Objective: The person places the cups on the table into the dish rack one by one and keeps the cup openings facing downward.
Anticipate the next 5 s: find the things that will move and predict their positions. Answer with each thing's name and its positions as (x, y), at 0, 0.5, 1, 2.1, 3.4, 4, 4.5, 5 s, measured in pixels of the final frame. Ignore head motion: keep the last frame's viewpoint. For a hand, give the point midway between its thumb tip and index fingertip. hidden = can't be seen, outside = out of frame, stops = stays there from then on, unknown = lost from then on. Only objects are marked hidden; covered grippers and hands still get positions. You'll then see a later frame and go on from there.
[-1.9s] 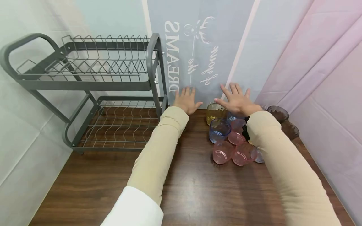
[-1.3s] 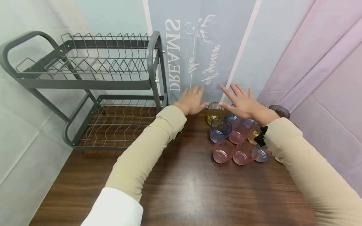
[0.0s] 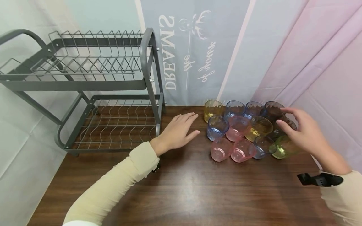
green translucent cup: (283, 148) (283, 148) (285, 147) (288, 149) (272, 138) (256, 142) (254, 142) (249, 141)
left hand: (201, 123) (211, 133) (225, 143) (251, 152) (259, 140) (262, 143) (259, 142) (255, 140)
right hand: (285, 115) (306, 131) (298, 142) (301, 147) (282, 133) (261, 139) stops

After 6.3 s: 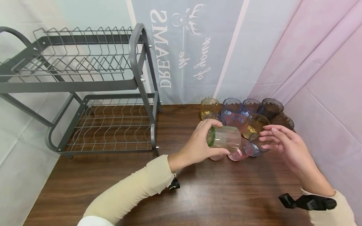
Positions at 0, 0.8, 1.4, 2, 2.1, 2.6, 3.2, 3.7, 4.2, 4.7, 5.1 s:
green translucent cup: (224, 137) (198, 143) (171, 147) (140, 144) (135, 142) (124, 129) (126, 113) (135, 103) (143, 101) (145, 99) (146, 98)
left hand: (230, 140) (203, 145) (180, 145) (146, 142) (140, 139) (126, 124) (128, 108) (138, 99) (149, 99) (150, 98) (151, 98)
right hand: (273, 130) (286, 132) (284, 135) (284, 136) (283, 137) (276, 139) (269, 141) (266, 141) stops

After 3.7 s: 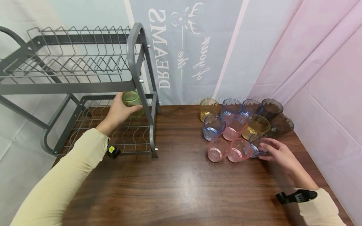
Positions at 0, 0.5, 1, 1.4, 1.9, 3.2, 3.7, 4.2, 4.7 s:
green translucent cup: (133, 104) (141, 101) (143, 100) stops
blue translucent cup: (259, 146) (259, 146) (259, 146) (259, 146) (259, 146) (261, 148) (264, 148) (267, 148) (269, 146)
left hand: (136, 99) (147, 100) (148, 99) (150, 99) (150, 97) (139, 97) (135, 103) (133, 114) (132, 121)
right hand: (266, 142) (266, 142) (265, 142) (266, 143) (265, 143) (268, 144) (273, 145) (276, 144) (277, 141)

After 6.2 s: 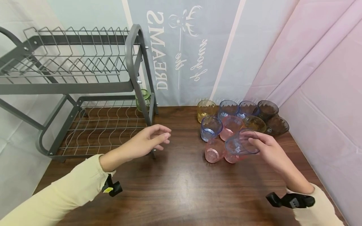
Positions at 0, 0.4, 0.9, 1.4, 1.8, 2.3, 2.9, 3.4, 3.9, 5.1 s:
blue translucent cup: (242, 143) (233, 143) (220, 144) (214, 147) (208, 149) (201, 150) (196, 151) (193, 148) (185, 149) (151, 153)
left hand: (172, 134) (181, 138) (196, 150) (205, 151) (204, 145) (203, 142) (204, 143) (199, 142) (188, 142) (156, 145)
right hand: (249, 136) (238, 137) (224, 137) (218, 140) (213, 140) (207, 146) (213, 141) (224, 136) (235, 137) (250, 138)

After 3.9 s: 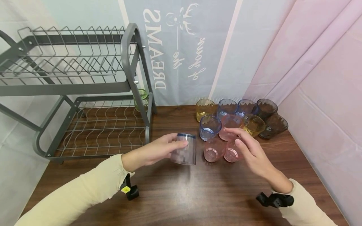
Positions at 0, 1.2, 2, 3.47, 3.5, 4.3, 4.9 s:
blue translucent cup: (184, 149) (150, 153) (116, 137) (118, 104) (119, 104) (123, 103) (124, 103)
left hand: (187, 142) (154, 146) (117, 130) (119, 97) (120, 97) (122, 100) (125, 99)
right hand: (234, 135) (249, 137) (247, 141) (242, 144) stops

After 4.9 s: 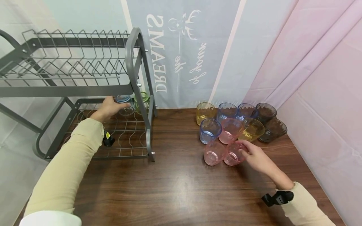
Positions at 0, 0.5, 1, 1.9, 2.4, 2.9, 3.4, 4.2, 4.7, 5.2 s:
pink translucent cup: (235, 153) (235, 153) (235, 153) (235, 153) (235, 153) (235, 153) (235, 154) (238, 152) (242, 147) (243, 144)
left hand: (126, 101) (128, 101) (128, 100) (129, 100) (120, 99) (111, 99) (109, 106) (118, 127) (127, 140) (152, 146)
right hand: (241, 148) (240, 148) (240, 149) (240, 150) (240, 149) (241, 150) (242, 150) (245, 146) (250, 142) (250, 136)

